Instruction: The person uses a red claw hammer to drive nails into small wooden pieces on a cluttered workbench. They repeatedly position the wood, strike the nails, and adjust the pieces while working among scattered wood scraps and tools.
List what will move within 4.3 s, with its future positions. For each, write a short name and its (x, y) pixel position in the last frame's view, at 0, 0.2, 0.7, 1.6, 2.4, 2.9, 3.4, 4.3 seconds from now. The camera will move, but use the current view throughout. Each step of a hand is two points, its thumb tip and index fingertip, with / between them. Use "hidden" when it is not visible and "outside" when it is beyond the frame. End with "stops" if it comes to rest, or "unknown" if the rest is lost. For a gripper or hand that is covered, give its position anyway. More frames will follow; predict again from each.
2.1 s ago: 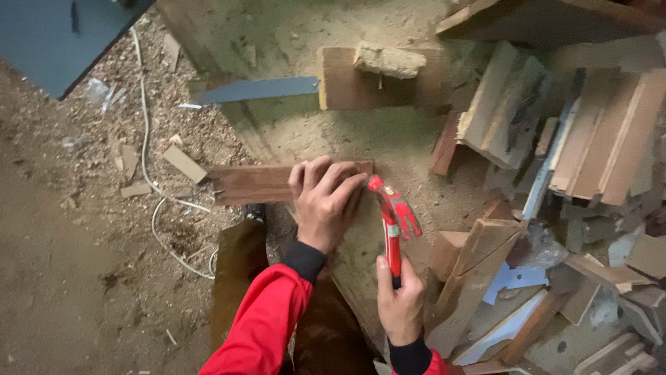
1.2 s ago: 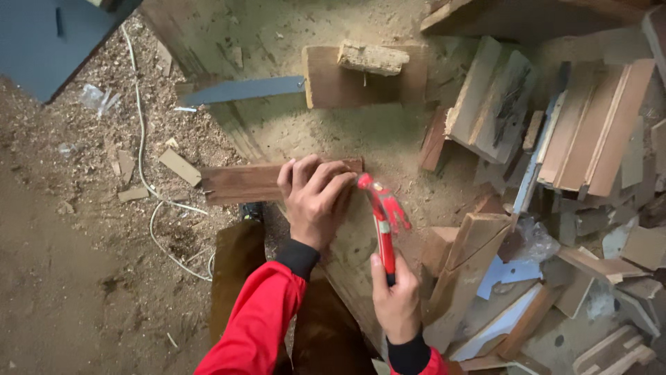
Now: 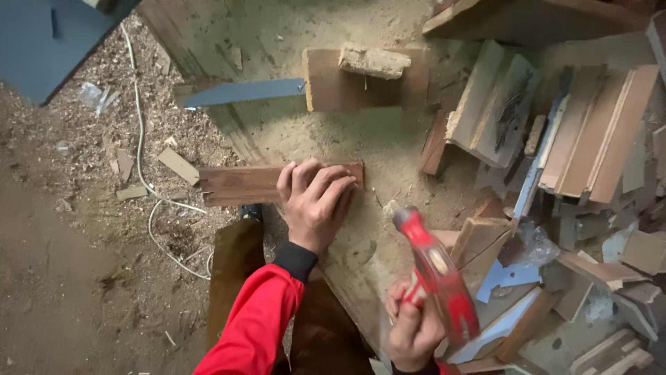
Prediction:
red claw hammer: (429, 277) (381, 234) (438, 293) (399, 269) (382, 233) (446, 317) (382, 237) (452, 316)
right hand: (409, 299)/(398, 277) (380, 267)/(377, 262) (414, 312)/(403, 297) (384, 286)/(382, 278) (379, 264)/(375, 266) (411, 329)/(405, 304) (382, 270)/(384, 276) (396, 313)/(402, 294)

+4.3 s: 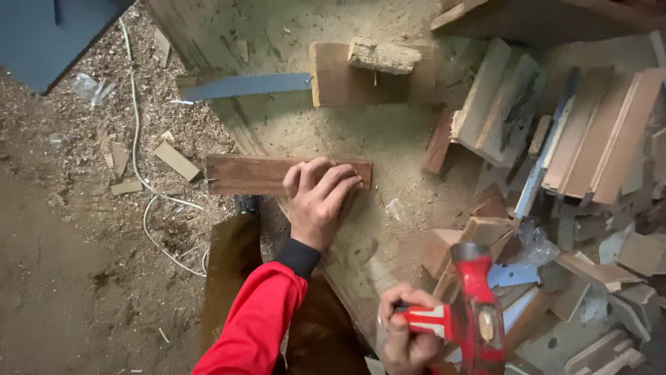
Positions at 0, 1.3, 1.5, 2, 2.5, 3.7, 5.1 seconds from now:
red claw hammer: (454, 319) (348, 233) (342, 236) (341, 263) (379, 253) (391, 243) (388, 243)
left hand: (355, 190)/(356, 178) (329, 194)/(330, 149) (332, 192)/(331, 148) (336, 192)/(330, 149) (337, 191)/(327, 149) (352, 187)/(360, 183) (355, 185)/(353, 176)
right hand: (398, 314)/(404, 296) (357, 267)/(366, 262) (355, 270)/(367, 264) (365, 286)/(375, 278) (382, 267)/(355, 287) (385, 274)/(370, 282) (386, 275)/(374, 282)

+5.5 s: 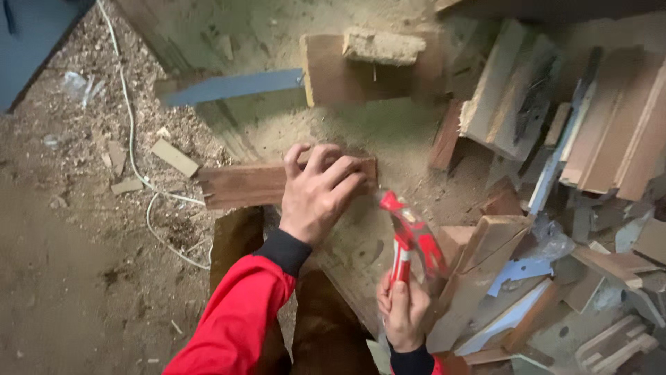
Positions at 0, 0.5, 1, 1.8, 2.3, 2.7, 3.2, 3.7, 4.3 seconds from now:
red claw hammer: (406, 248) (425, 265) (430, 279) (401, 244) (396, 229) (409, 253) (400, 232) (451, 272) (459, 270)
reddish-brown wooden plank: (287, 183) (284, 179) (286, 191) (284, 192) (283, 185) (285, 197) (283, 188) (286, 176) (283, 174)
right hand: (399, 279)/(384, 289) (407, 294)/(396, 291) (404, 282)/(402, 265) (405, 288)/(406, 269) (406, 283)/(405, 266) (411, 280)/(408, 277) (409, 283)/(410, 285) (422, 294)/(416, 301) (417, 286)/(411, 271)

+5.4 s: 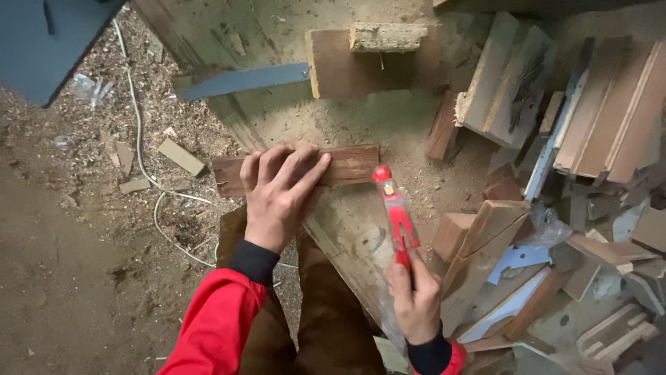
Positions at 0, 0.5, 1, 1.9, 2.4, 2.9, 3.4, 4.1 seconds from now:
red claw hammer: (398, 223) (373, 215) (409, 265) (386, 267) (378, 234) (381, 194) (337, 188) (397, 195)
reddish-brown wooden plank: (296, 171) (296, 167) (297, 162) (291, 188) (292, 189) (279, 182) (276, 183) (284, 175)
left hand: (320, 184)/(326, 153) (323, 184)/(327, 155) (322, 182)/(328, 152) (310, 203)/(314, 163) (288, 197)/(321, 160) (319, 203)/(317, 153) (320, 201)/(305, 135) (315, 203)/(306, 133)
right hand: (394, 258)/(391, 249) (386, 258)/(387, 258) (402, 292)/(400, 280) (369, 294)/(372, 293) (381, 272)/(374, 278) (423, 231)/(429, 236) (397, 209)/(415, 203) (439, 233)/(443, 225)

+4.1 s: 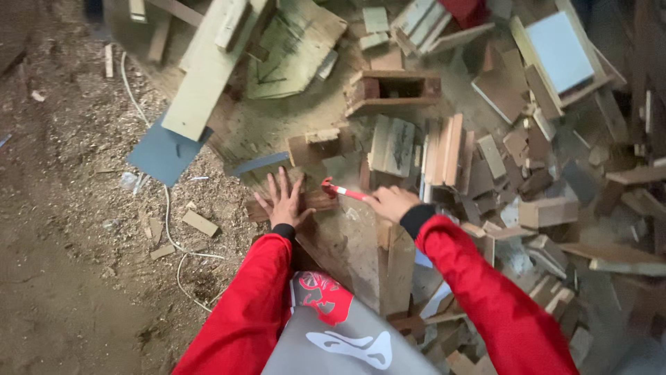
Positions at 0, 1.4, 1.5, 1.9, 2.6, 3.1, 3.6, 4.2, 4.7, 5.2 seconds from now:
red claw hammer: (344, 192) (345, 194) (356, 187) (354, 241) (354, 237) (350, 242) (346, 234) (354, 236) (355, 242) (346, 225)
right hand: (364, 201)/(372, 204) (368, 202)/(374, 207) (372, 209)/(372, 208) (354, 263)/(360, 264) (354, 256)/(356, 259) (359, 262)/(358, 262) (358, 260)/(357, 258) (362, 260)/(360, 263) (363, 261)/(364, 254) (357, 253)/(357, 256)

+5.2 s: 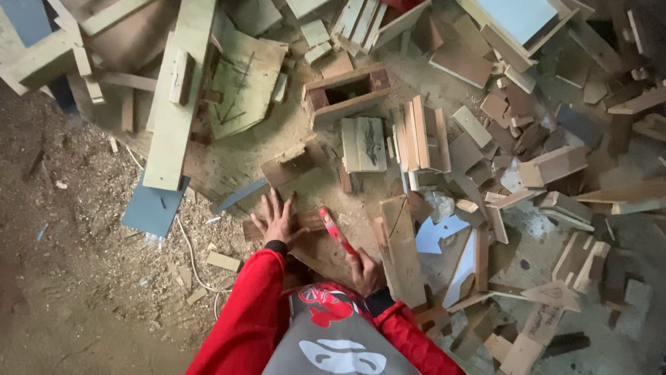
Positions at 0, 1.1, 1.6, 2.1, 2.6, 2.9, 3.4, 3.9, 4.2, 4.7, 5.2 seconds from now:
red claw hammer: (337, 233) (346, 237) (346, 239) (337, 241) (338, 237) (338, 238) (343, 249) (348, 247) (358, 238) (353, 241) (340, 240)
right hand: (353, 258)/(355, 261) (355, 259)/(355, 263) (355, 258)/(357, 262) (351, 260)/(358, 264) (350, 257)/(355, 262) (352, 256)/(356, 256) (360, 264)/(362, 262) (361, 259)/(359, 256) (366, 263)/(362, 258) (361, 265)/(359, 256) (349, 261)/(353, 267)

